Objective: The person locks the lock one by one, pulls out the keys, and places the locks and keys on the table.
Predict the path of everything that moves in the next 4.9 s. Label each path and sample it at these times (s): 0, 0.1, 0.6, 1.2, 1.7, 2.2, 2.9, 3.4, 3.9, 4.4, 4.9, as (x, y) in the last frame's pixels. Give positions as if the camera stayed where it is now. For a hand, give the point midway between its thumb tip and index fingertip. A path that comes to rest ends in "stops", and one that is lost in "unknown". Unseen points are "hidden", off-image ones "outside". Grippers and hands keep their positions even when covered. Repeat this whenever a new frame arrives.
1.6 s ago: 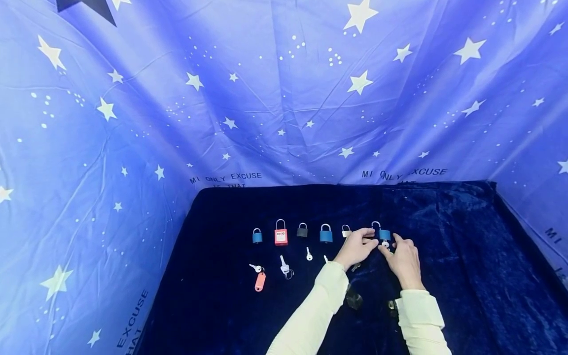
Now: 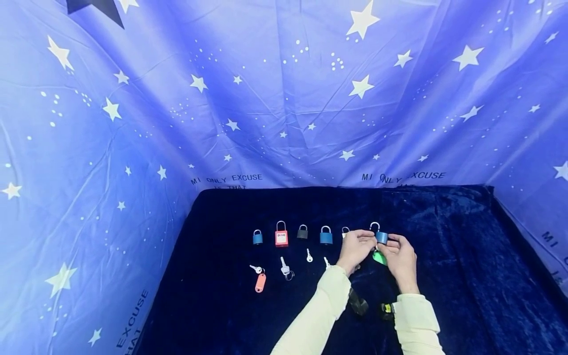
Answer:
blue padlock: (381, 236) (381, 236) (376, 235) (365, 239) (358, 241) (357, 243) (352, 242) (351, 241) (348, 242) (350, 241) (352, 240)
key with green tag: (378, 255) (378, 255) (371, 254) (363, 258) (357, 261) (355, 261) (354, 266) (352, 265) (347, 267) stops
left hand: (385, 238) (384, 237) (372, 230) (364, 230) (364, 231) (363, 232) (358, 230) (360, 228) stops
right hand: (393, 240) (393, 240) (387, 239) (377, 242) (370, 244) (362, 246) (358, 248) (357, 247) (354, 246) (355, 246) (357, 243)

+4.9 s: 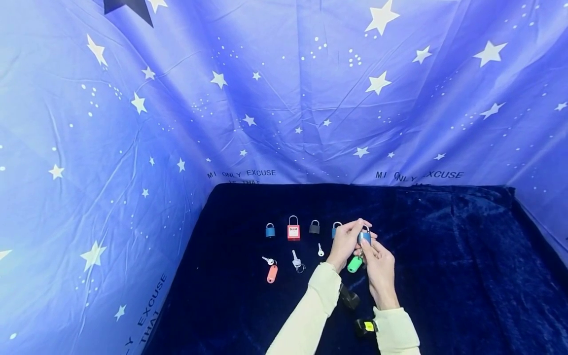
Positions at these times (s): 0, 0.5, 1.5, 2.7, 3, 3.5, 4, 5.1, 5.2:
blue padlock: (365, 236) (368, 237) (374, 236) (382, 231) stops
key with green tag: (356, 261) (357, 261) (364, 263) (377, 258) (378, 258) (380, 260) stops
left hand: (377, 225) (381, 227) (387, 229) (391, 229) stops
right hand: (370, 240) (372, 239) (377, 239) (386, 236) (387, 236) (385, 239) (385, 241) stops

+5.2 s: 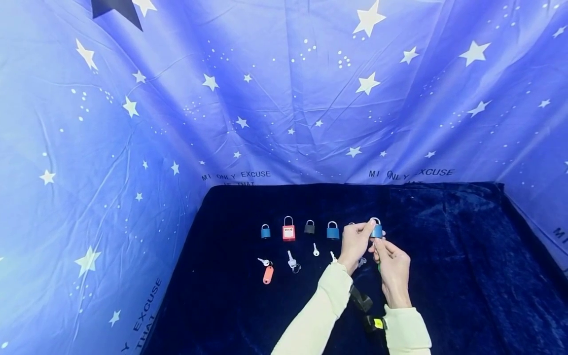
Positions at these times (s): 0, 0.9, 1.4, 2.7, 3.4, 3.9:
key with green tag: (377, 258) (385, 253) (387, 268) (383, 265) (385, 269) (386, 272)
left hand: (386, 224) (386, 228) (383, 233) (388, 232) (386, 234) (371, 229)
right hand: (382, 240) (393, 247) (389, 251) (390, 259) stops

